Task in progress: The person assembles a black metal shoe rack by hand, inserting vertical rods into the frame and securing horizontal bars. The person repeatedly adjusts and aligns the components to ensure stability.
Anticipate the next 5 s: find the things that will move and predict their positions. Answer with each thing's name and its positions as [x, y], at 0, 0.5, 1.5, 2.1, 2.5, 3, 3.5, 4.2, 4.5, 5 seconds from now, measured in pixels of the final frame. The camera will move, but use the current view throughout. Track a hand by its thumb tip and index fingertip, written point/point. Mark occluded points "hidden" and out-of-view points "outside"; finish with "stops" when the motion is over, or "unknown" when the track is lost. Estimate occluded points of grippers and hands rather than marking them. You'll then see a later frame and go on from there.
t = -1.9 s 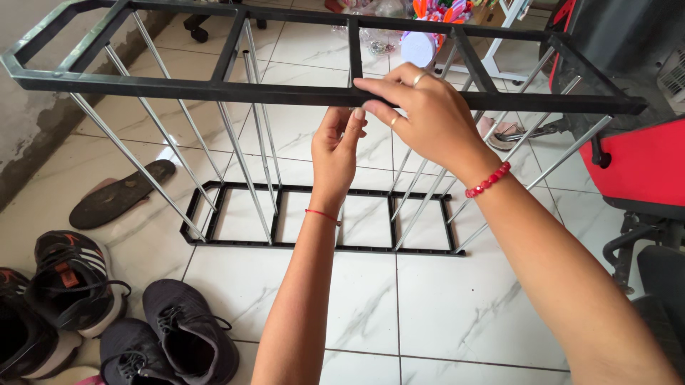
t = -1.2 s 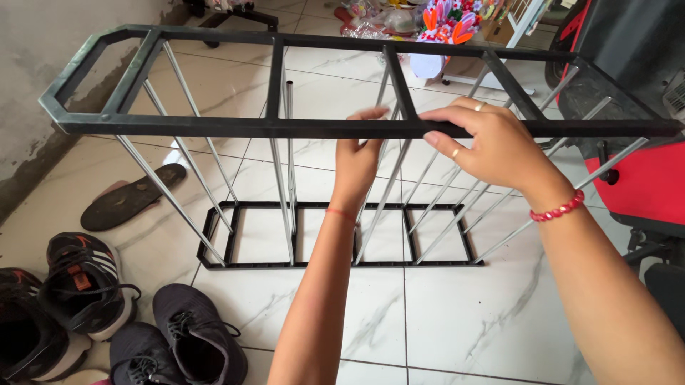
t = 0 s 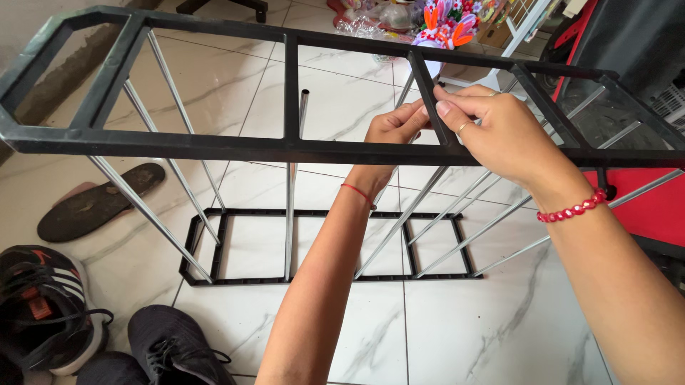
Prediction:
black shoe rack with silver rods: [375, 153] [374, 153] [374, 153] [368, 156] [365, 160] [365, 160] [366, 163] [366, 174] [369, 183] [372, 176]
left hand: [427, 111]/[438, 101] [422, 110]/[435, 102] [419, 108]/[431, 103] [418, 75]/[399, 68] [412, 71]/[400, 69] [406, 70]/[405, 65] [406, 63]/[417, 63] [409, 65]/[418, 70] [411, 66]/[418, 69] [409, 57]/[419, 68]
right hand: [440, 109]/[433, 94] [442, 112]/[434, 98] [444, 115]/[432, 104] [445, 116]/[439, 96] [423, 68]/[428, 67] [410, 85]/[420, 53] [413, 84]/[424, 59] [430, 54]/[421, 43] [427, 53]/[415, 50] [421, 41]/[414, 34]

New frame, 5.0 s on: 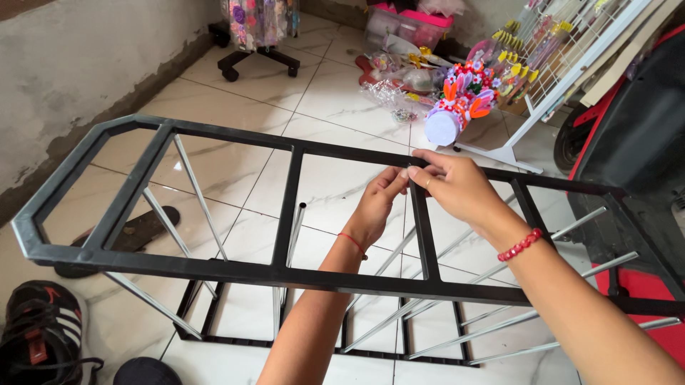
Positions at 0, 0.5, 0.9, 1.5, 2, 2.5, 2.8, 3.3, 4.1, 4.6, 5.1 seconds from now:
black shoe rack with silver rods: [359, 282] [360, 287] [360, 289] [354, 287] [355, 294] [356, 292] [359, 283] [379, 290] [372, 284] [349, 302] [353, 307]
left hand: [405, 174]/[414, 181] [407, 178]/[417, 181] [407, 177]/[409, 177] [419, 202]/[401, 190] [419, 206]/[405, 218] [413, 207]/[411, 217] [402, 249]/[404, 232] [404, 238]/[396, 221] [402, 240]/[398, 224] [399, 248]/[397, 230] [402, 248]/[410, 234]
right hand: [412, 172]/[409, 158] [412, 171]/[410, 157] [412, 171]/[411, 156] [413, 165]/[403, 164] [404, 96]/[413, 135] [436, 81]/[442, 132] [429, 179]/[432, 198] [412, 235]/[414, 228] [410, 233]/[418, 224] [404, 252]/[410, 231] [407, 250]/[417, 244]

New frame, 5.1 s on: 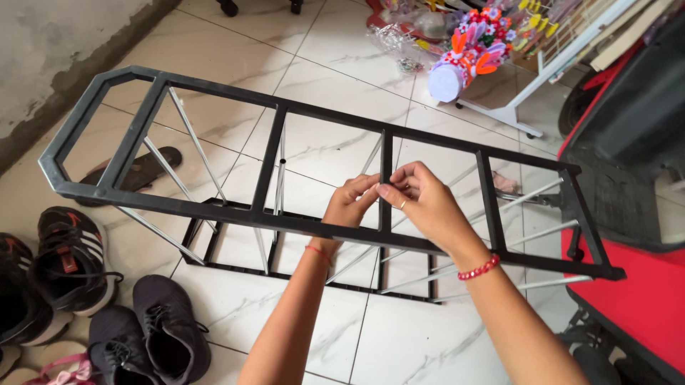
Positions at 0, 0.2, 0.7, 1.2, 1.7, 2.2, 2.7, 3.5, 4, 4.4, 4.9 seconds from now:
left hand: [382, 189]/[390, 177] [380, 188]/[379, 174] [381, 191]/[383, 173] [378, 189]/[376, 176] [369, 221]/[374, 248] [373, 222]/[381, 250] [378, 205]/[377, 180] [377, 191]/[377, 181] [378, 190]/[383, 182] [380, 197]/[386, 187] [378, 186]/[380, 172]
right hand: [382, 189]/[393, 185] [384, 190]/[398, 191] [382, 192]/[392, 199] [382, 193]/[388, 199] [454, 132]/[449, 184] [426, 152]/[424, 199] [470, 125]/[455, 163] [432, 89]/[425, 135] [392, 113]/[396, 158] [391, 115]/[396, 160] [397, 111]/[398, 155]

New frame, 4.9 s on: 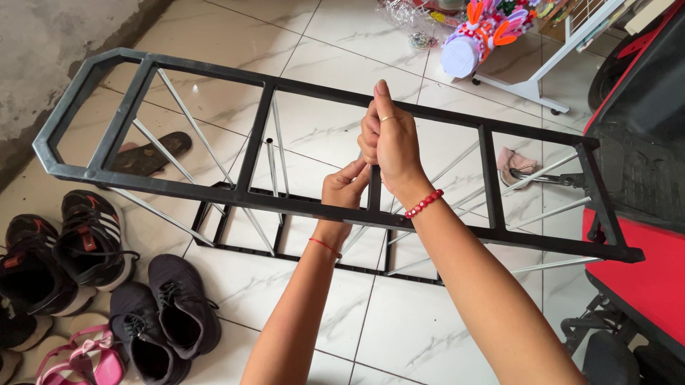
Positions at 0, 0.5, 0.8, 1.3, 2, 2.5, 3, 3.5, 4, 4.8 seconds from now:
black shoe rack with silver rods: [332, 212] [337, 210] [336, 211] [336, 211] [336, 210] [336, 211] [337, 210] [338, 206] [347, 206] [362, 209]
left hand: [372, 165]/[375, 152] [373, 163]/[378, 153] [374, 164]/[378, 156] [374, 166]/[377, 157] [373, 164]/[379, 159] [371, 165]/[377, 155] [371, 165]/[377, 154] [360, 176]/[363, 163] [377, 229]/[366, 225] [470, 233]/[467, 227]
right hand: [385, 83]/[387, 130] [382, 85]/[386, 133] [381, 87]/[385, 134] [385, 87]/[387, 133] [383, 87]/[386, 134] [426, 39]/[417, 95] [375, 77]/[379, 123] [414, 150]/[419, 172] [500, 213]/[510, 210] [487, 205]/[496, 216]

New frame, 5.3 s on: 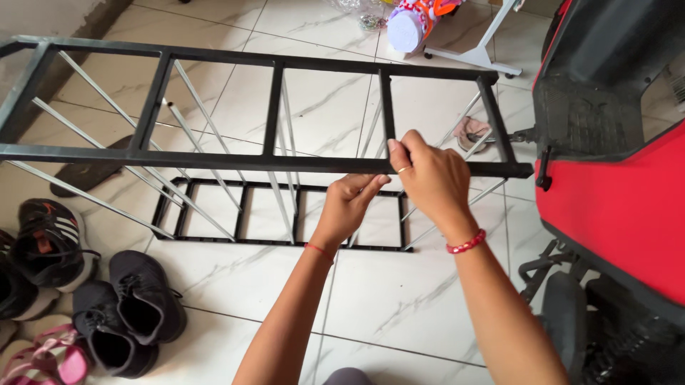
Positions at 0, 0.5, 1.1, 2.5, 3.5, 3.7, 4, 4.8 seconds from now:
black shoe rack with silver rods: [270, 163] [269, 160] [256, 161] [255, 163] [252, 165] [253, 165] [249, 164] [237, 154]
left hand: [384, 179]/[384, 184] [381, 181]/[384, 184] [366, 183]/[373, 195] [364, 194]/[384, 191] [340, 162]/[349, 180] [341, 160]/[350, 179] [335, 163]/[348, 175] [353, 182]/[345, 187]
right hand: [393, 144]/[409, 158] [390, 146]/[404, 156] [383, 151]/[396, 165] [384, 155]/[398, 167] [406, 85]/[400, 132] [387, 102]/[385, 144] [425, 130]/[417, 149] [466, 178]/[465, 177]

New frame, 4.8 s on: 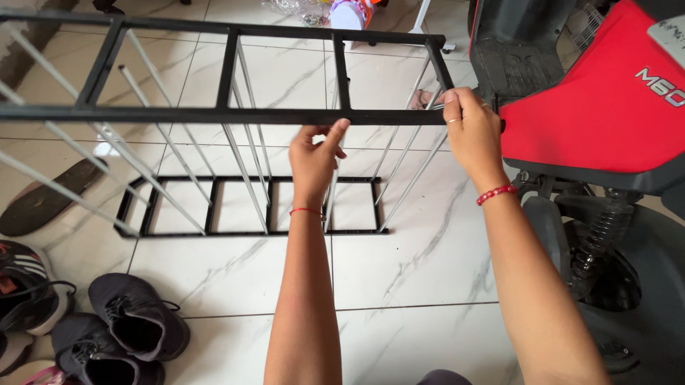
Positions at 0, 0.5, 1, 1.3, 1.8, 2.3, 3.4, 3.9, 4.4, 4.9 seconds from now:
black shoe rack with silver rods: [225, 114] [191, 103] [180, 105] [186, 105] [188, 105] [188, 103] [198, 104] [191, 104] [199, 106] [202, 109]
left hand: [346, 120]/[338, 133] [359, 148]/[367, 140] [408, 145]/[406, 143] [407, 145]/[406, 148] [407, 144]/[405, 141] [408, 143]/[403, 140] [409, 143]/[408, 142] [403, 145]/[403, 138] [404, 148]/[400, 139] [379, 121]/[392, 125]
right hand: [449, 95]/[446, 98] [416, 119]/[408, 119] [422, 121]/[424, 121] [420, 118]/[418, 121] [418, 117]/[417, 123] [420, 116]/[422, 129] [421, 114]/[417, 123] [416, 116]/[412, 122] [421, 117]/[419, 124] [472, 88]/[488, 100]

